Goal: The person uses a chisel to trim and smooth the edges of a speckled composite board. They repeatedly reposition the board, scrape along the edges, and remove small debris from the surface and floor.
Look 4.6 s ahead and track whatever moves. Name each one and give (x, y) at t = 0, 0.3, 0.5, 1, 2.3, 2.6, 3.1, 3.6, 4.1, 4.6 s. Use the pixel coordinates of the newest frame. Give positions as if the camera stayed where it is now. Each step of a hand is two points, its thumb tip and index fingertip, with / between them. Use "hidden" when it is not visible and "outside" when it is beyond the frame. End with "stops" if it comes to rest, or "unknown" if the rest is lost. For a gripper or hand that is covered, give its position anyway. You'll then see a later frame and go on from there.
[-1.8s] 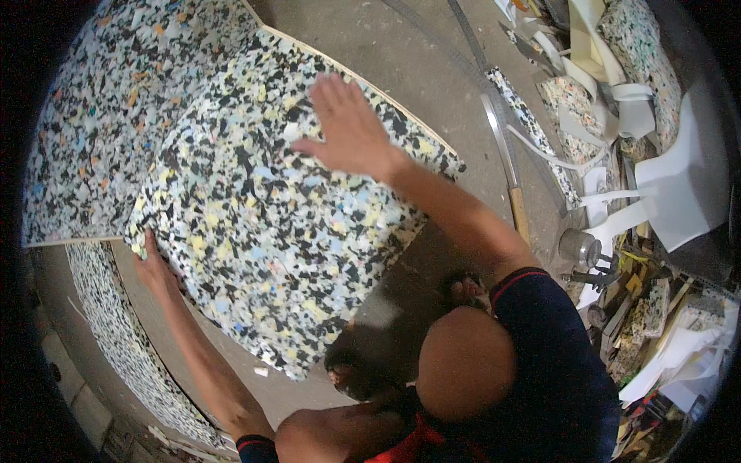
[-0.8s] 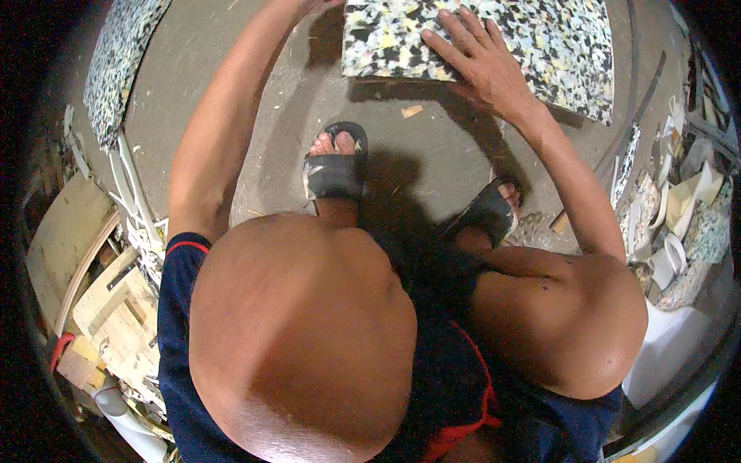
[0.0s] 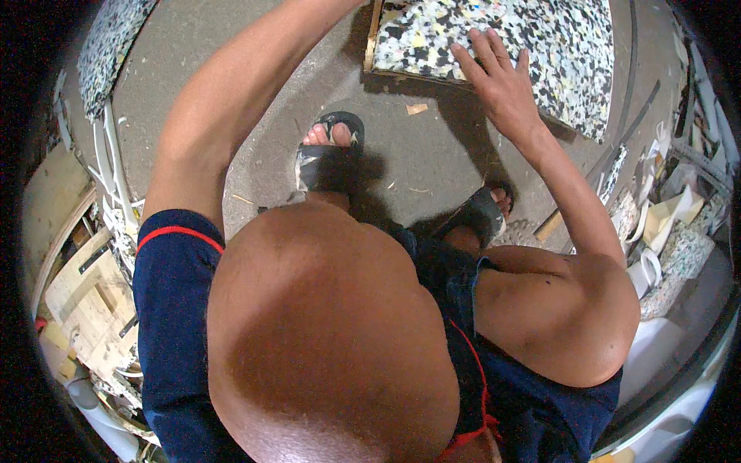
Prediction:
speckled foam-covered angled wooden board: (498, 17) (501, 22) (499, 21) (561, 110) (506, 26) (498, 25) (499, 37) (528, 87) (427, 56) outside
left hand: outside outside outside (384, 67)/(416, 30) (391, 89)/(380, 75) (379, 76)/(372, 44) (369, 85)/(370, 38) (363, 77)/(381, 35) (428, 75)/(468, 40) (416, 68)/(459, 42)
right hand: (482, 74)/(456, 46) (488, 78)/(455, 45) (484, 82)/(452, 45) (462, 69)/(445, 39) (458, 78)/(425, 52) (446, 87)/(416, 56) (435, 85)/(414, 47) (424, 70)/(411, 30) (529, 97)/(525, 59) (526, 96)/(524, 69)

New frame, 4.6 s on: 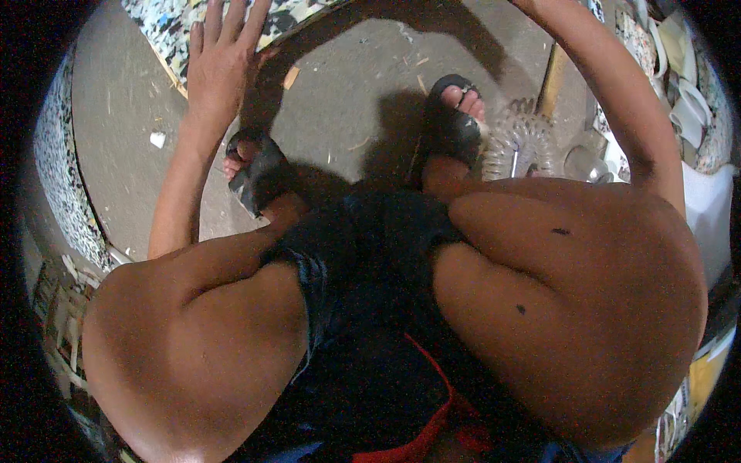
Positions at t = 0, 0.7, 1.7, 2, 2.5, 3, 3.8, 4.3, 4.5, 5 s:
speckled foam-covered angled wooden board: (185, 17) (190, 0) hidden hidden hidden outside hidden hidden hidden hidden
left hand: (259, 47)/outside outside (312, 16)/outside (320, 23)/outside (313, 61)/(298, 29) (219, 85)/(197, 86) outside outside outside outside
right hand: outside outside outside outside outside (198, 14)/(144, 22) unknown

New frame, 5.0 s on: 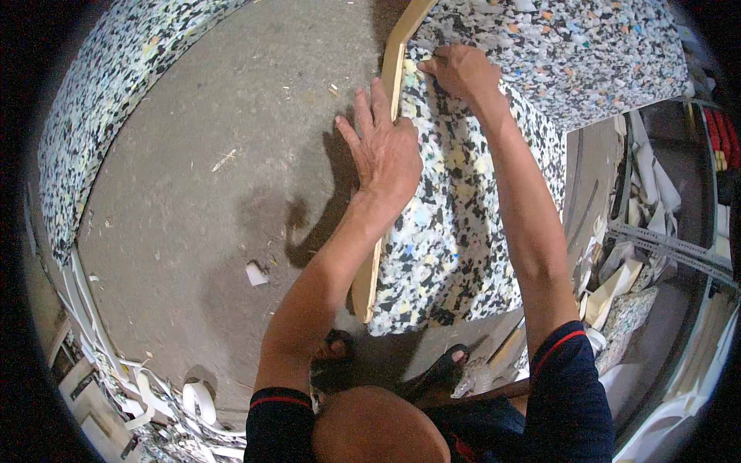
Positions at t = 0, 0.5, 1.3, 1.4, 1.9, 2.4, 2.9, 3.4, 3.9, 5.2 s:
speckled foam-covered angled wooden board: (492, 139) (488, 143) (469, 149) (466, 151) (486, 147) (488, 150) (484, 152) (480, 177) (474, 189) (464, 210)
left hand: (406, 135)/(399, 132) (409, 132)/(399, 129) (388, 125)/(380, 119) (391, 123)/(385, 117) (366, 181)/(367, 172) (385, 253)/(386, 221) (393, 256)/(394, 235) (345, 244)/(346, 231) (371, 262)/(361, 233) (343, 262)/(355, 246)
right hand: (421, 64)/(438, 55) (435, 60)/(441, 58) (467, 98)/(489, 80) (465, 103)/(491, 85) (386, 202)/(402, 158) (389, 196)/(391, 159) (366, 155)/(399, 116) (411, 196)/(422, 161) (384, 238)/(387, 204) (349, 348)/(366, 285)

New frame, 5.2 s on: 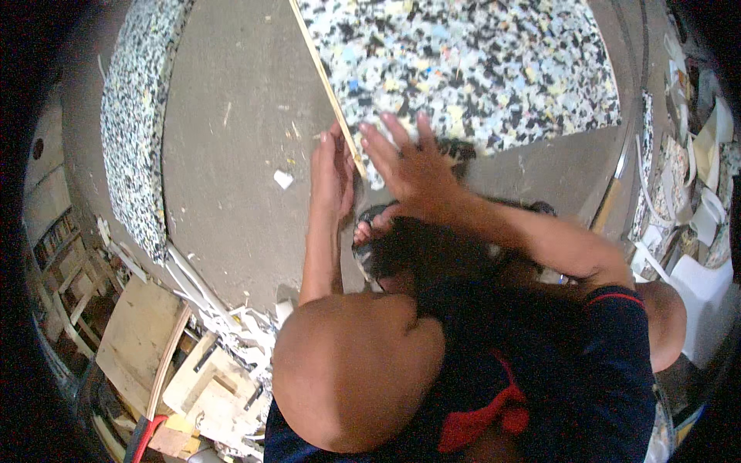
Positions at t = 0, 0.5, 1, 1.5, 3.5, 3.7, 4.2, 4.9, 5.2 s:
speckled foam-covered angled wooden board: (452, 35) outside outside outside (456, 21) (456, 21) (456, 21) outside outside
left hand: (324, 130)/(351, 116) (376, 128)/(351, 112) (384, 134)/(357, 121) (386, 137)/(348, 127) outside (397, 22)/outside (291, 89)/(286, 73) (351, 161)/(392, 146) (322, 175)/(373, 158)
right hand: (371, 217)/(369, 146) (332, 92)/(338, 30) (287, 15)/outside (275, 4)/outside (542, 20)/outside (525, 11)/outside (395, 80)/(406, 6) (500, 14)/outside (498, 4)/outside

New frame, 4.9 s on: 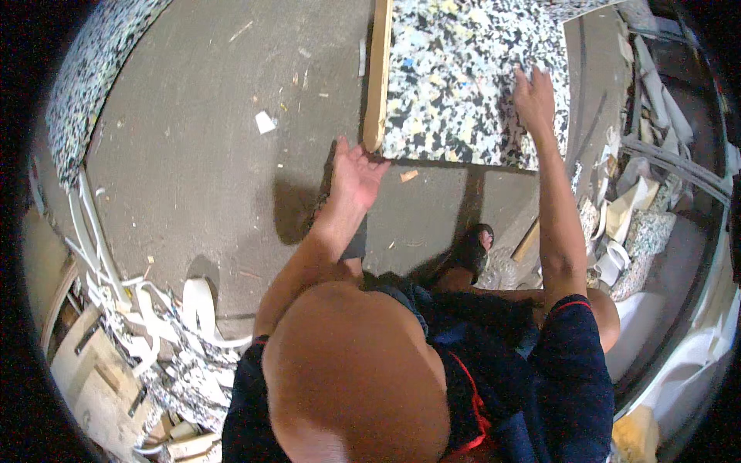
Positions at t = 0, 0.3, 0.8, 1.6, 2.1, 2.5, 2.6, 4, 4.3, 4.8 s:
speckled foam-covered angled wooden board: (480, 46) (490, 47) outside outside (597, 5) outside outside outside outside outside
left hand: (338, 135)/(374, 139) (340, 127)/(385, 134) outside/(430, 22) outside outside (348, 22)/outside (341, 48)/(354, 11) (350, 17)/outside (334, 14)/outside (325, 15)/outside
right hand: (513, 75)/(529, 68) (527, 69)/(534, 56) outside outside outside (607, 152)/(654, 123) (600, 164)/(646, 133) outside outside outside

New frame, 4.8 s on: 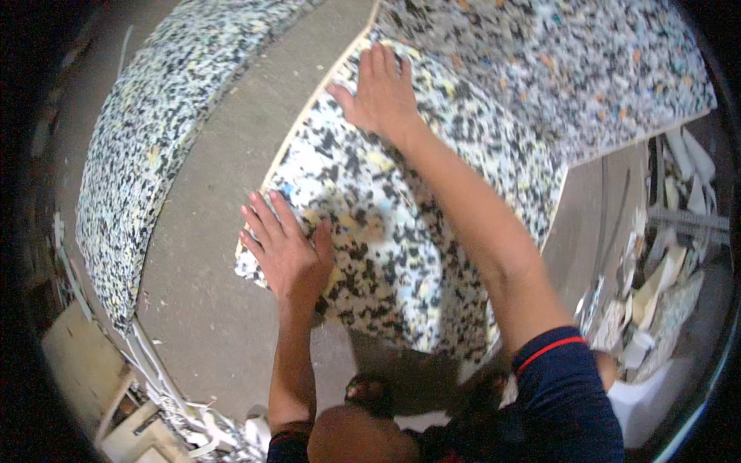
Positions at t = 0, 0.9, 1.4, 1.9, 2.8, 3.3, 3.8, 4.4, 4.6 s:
speckled foam-covered angled wooden board: (446, 145) (446, 145) (446, 145) (446, 145) (446, 145) (446, 145) (446, 145) (446, 145) (413, 192)
long knife with wooden handle: (561, 336) (561, 336) (561, 336) (557, 330) (553, 323) (549, 322) (550, 322) (550, 290) (526, 266)
left hand: (317, 222)/(267, 195) (291, 204)/(248, 178) (474, 312)/(482, 275) (509, 273)/(511, 222) (514, 255)/(511, 200) (521, 220)/(517, 174) (501, 295)/(501, 249) (365, 330)/(346, 325) (362, 313)/(364, 324)
right hand: (330, 85)/(368, 48) (505, 173)/(533, 144) (573, 337)/(590, 310) (537, 359)/(547, 353) (532, 353)/(547, 344) (531, 359)/(545, 348) (531, 359)/(544, 352) (531, 334)/(525, 327) (506, 337)/(495, 325)

